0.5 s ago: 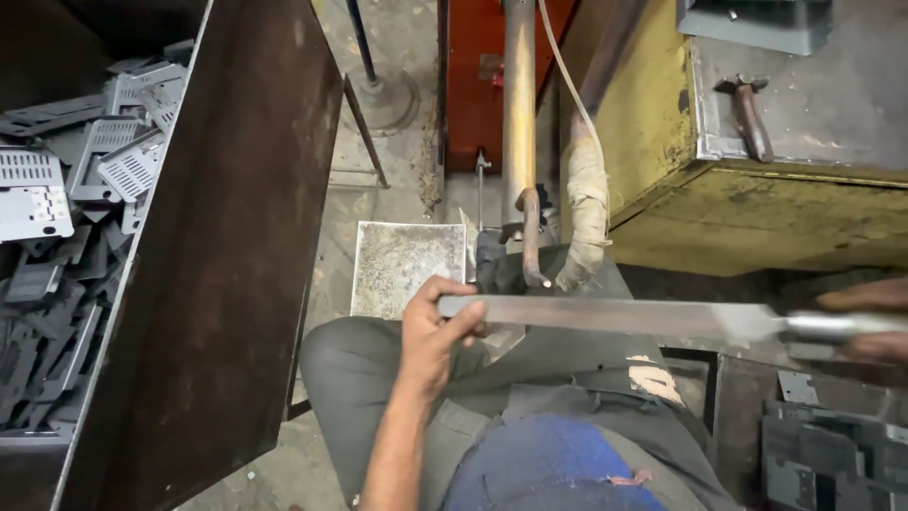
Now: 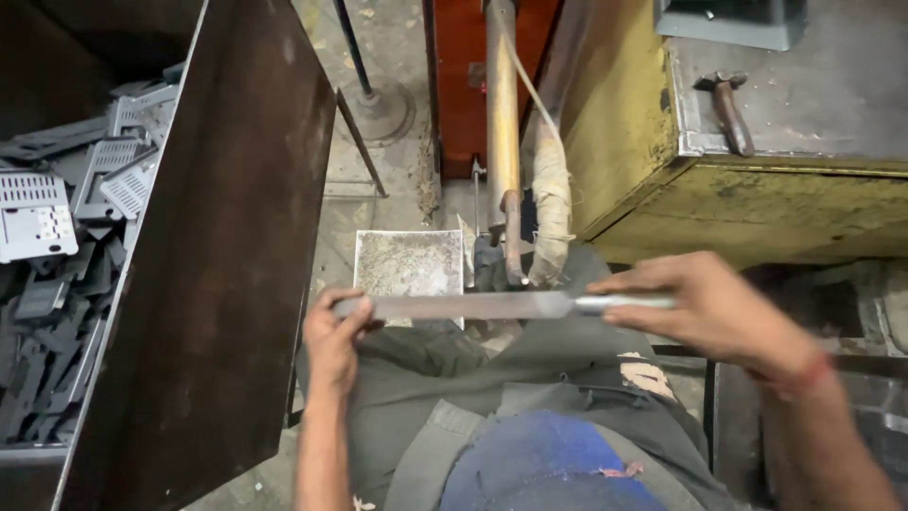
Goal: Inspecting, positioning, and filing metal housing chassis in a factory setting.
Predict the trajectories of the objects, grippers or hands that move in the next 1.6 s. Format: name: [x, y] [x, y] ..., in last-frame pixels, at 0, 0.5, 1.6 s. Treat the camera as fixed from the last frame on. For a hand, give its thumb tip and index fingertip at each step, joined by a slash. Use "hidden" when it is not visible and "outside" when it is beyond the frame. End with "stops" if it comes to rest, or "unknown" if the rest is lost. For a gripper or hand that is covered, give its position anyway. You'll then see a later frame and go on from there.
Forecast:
long flat metal file: [504, 305] [612, 267] [445, 388]
left hand: [375, 310]/[363, 294] [450, 309]/[430, 297] [323, 469]/[300, 468]
right hand: [630, 326]/[604, 293] [758, 262]/[732, 234] [571, 338]/[552, 317]

